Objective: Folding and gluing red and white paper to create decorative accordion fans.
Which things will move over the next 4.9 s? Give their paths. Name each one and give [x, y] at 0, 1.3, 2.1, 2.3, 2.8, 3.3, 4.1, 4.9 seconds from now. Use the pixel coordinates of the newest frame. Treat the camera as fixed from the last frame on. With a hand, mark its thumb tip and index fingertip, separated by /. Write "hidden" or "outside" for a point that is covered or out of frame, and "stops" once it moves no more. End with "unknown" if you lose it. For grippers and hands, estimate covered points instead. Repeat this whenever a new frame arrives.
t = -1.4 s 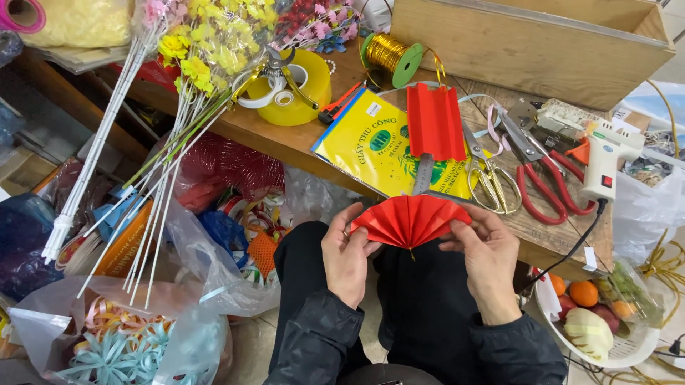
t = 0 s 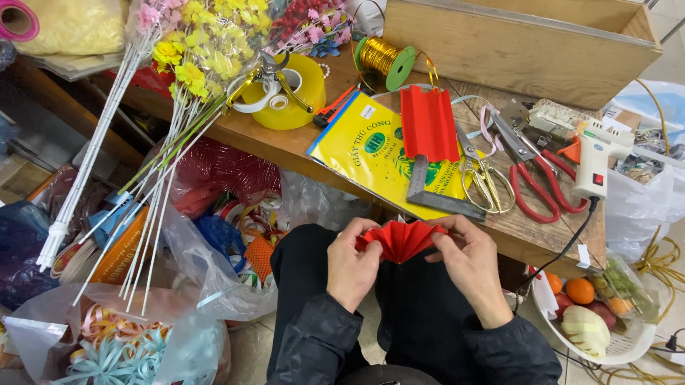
red pleated paper fan with gold tie: [401, 240] [414, 230] [442, 183] [423, 188] [401, 199] [389, 211] [389, 212] [296, 188]
left hand: [376, 243]/[380, 229] [379, 236]/[375, 227] [398, 238]/[397, 229] [403, 233]/[404, 219] [393, 234]/[402, 229] [383, 241]/[384, 228] [373, 236]/[378, 226] [306, 218]/[305, 217]
right hand: [436, 233]/[427, 225] [462, 222]/[459, 212] [442, 215]/[441, 211] [421, 220]/[405, 213] [402, 233]/[396, 222] [402, 234]/[398, 227] [385, 242]/[389, 230] [381, 252]/[378, 240]

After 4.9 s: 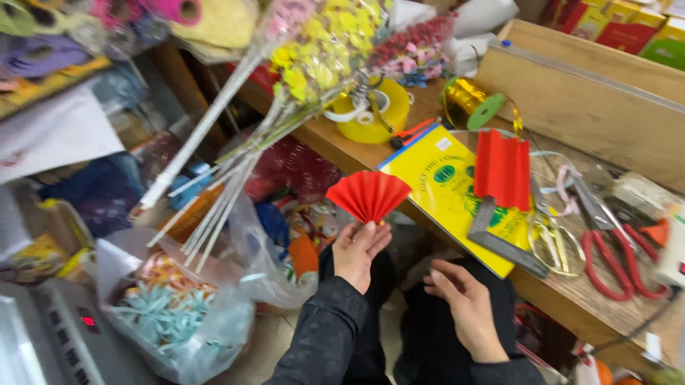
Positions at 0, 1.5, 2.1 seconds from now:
red pleated paper fan with gold tie: [369, 196] [374, 218] [409, 237]
left hand: [371, 224]/[370, 224] [380, 242]/[374, 232] [406, 262]/[404, 248]
right hand: [435, 276]/[433, 264] [434, 238]/[438, 227] [446, 232]/[441, 225]

